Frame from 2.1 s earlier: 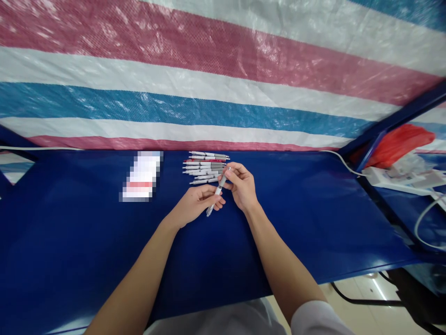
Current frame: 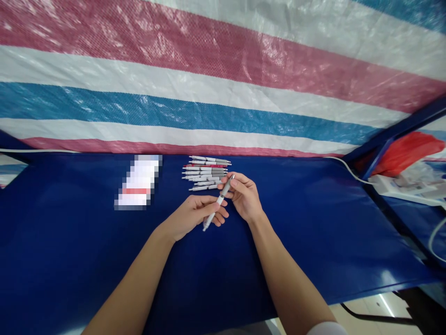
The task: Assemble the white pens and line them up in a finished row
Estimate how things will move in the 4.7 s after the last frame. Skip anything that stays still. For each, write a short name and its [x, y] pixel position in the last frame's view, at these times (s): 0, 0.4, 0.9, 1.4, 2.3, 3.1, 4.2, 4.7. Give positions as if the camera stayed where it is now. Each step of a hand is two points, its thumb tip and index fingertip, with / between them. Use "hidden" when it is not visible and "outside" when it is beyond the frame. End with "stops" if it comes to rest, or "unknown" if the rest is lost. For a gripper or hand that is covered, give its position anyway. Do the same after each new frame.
left hand: [223, 205]/[227, 208] [224, 205]/[224, 205] [224, 204]/[226, 204] [222, 205]/[226, 211] [222, 204]/[227, 210] [220, 200]/[224, 201] [218, 197]/[221, 196] [222, 200]/[225, 201]
right hand: [230, 180]/[227, 176] [228, 181]/[233, 182] [225, 182]/[226, 177] [227, 181]/[226, 176] [231, 181]/[229, 176] [232, 178]/[232, 176] [232, 178]/[233, 173] [231, 179]/[233, 179]

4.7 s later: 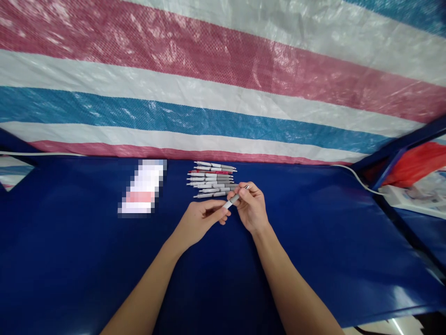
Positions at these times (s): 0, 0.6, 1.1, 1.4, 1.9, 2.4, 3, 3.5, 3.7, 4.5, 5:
white pen with grey grip: [227, 205] [228, 208] [228, 206] [226, 202] [226, 212] [228, 206] [225, 202] [225, 202] [225, 201] [200, 189] [212, 187]
left hand: [228, 210]/[231, 209] [231, 212]/[235, 219] [229, 209]/[230, 219] [225, 205]/[230, 208] [228, 215]/[232, 225] [229, 210]/[230, 224] [224, 207]/[229, 206] [225, 206]/[230, 199] [225, 204]/[230, 197] [209, 191]/[205, 186] [199, 185]/[203, 185]
right hand: [239, 188]/[240, 188] [238, 190]/[236, 185] [238, 188]/[241, 186] [237, 186]/[240, 185] [237, 191]/[234, 188] [240, 187]/[239, 186] [239, 186]/[239, 183] [240, 186]/[240, 183] [241, 186]/[240, 181] [223, 198]/[225, 191] [234, 190]/[234, 182]

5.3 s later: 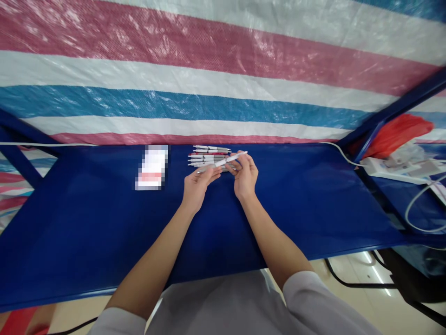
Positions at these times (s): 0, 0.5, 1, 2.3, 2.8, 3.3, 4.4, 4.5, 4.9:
white pen with grey grip: [222, 162] [254, 164] [244, 166] stops
left hand: [212, 167]/[216, 166] [228, 190]/[230, 184] [229, 203]/[234, 191] stops
right hand: [241, 154]/[239, 153] [269, 152]/[270, 148] [271, 158]/[264, 165] [270, 158]/[266, 166] [270, 158]/[266, 166] [273, 159]/[266, 166] [271, 160]/[266, 169] [271, 160]/[265, 169] [275, 159]/[267, 167]

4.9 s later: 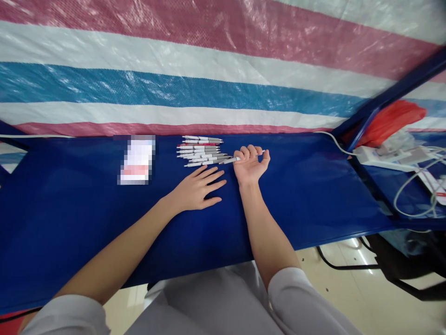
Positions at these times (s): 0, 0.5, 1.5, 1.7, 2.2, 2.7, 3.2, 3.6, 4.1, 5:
white pen with grey grip: [240, 158] [237, 159] [220, 164] [229, 165] [250, 148] [248, 138] [248, 138] stops
left hand: [220, 198]/[226, 183] [217, 167]/[223, 157] [209, 171]/[212, 171] [214, 173]/[214, 164] [219, 195]/[226, 182] [216, 195]/[224, 182] [216, 194]/[225, 182] [216, 194]/[225, 182] [203, 198]/[210, 185] [209, 168]/[214, 162]
right hand: [268, 149]/[260, 157] [270, 148]/[259, 158] [221, 173]/[210, 170] [230, 172]/[220, 170] [247, 147]/[239, 147] [247, 138]/[241, 137] [246, 138]/[242, 135] [241, 146]/[236, 139] [220, 187]/[215, 173] [220, 191]/[214, 177]

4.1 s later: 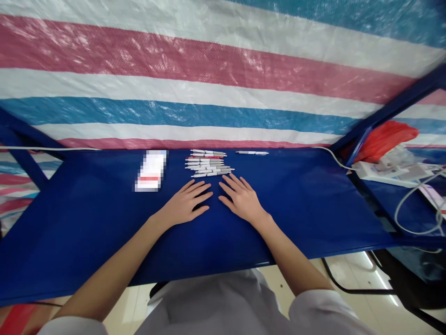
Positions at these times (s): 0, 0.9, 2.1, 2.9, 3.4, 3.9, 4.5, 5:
white pen with grey grip: [211, 173] [213, 173] [216, 177] [224, 178] [220, 181] stops
left hand: [207, 207]/[214, 194] [214, 179]/[218, 174] [218, 178]/[218, 174] [225, 181]/[225, 180] [220, 185]/[223, 186] [220, 188]/[224, 188] [220, 182]/[221, 178] [221, 184]/[222, 184]
right hand: [222, 197]/[219, 184] [222, 200]/[218, 188] [228, 166]/[227, 161] [230, 163]/[232, 161] [223, 166]/[225, 164] [223, 169]/[224, 165] [223, 164]/[228, 163] [223, 164]/[226, 164]

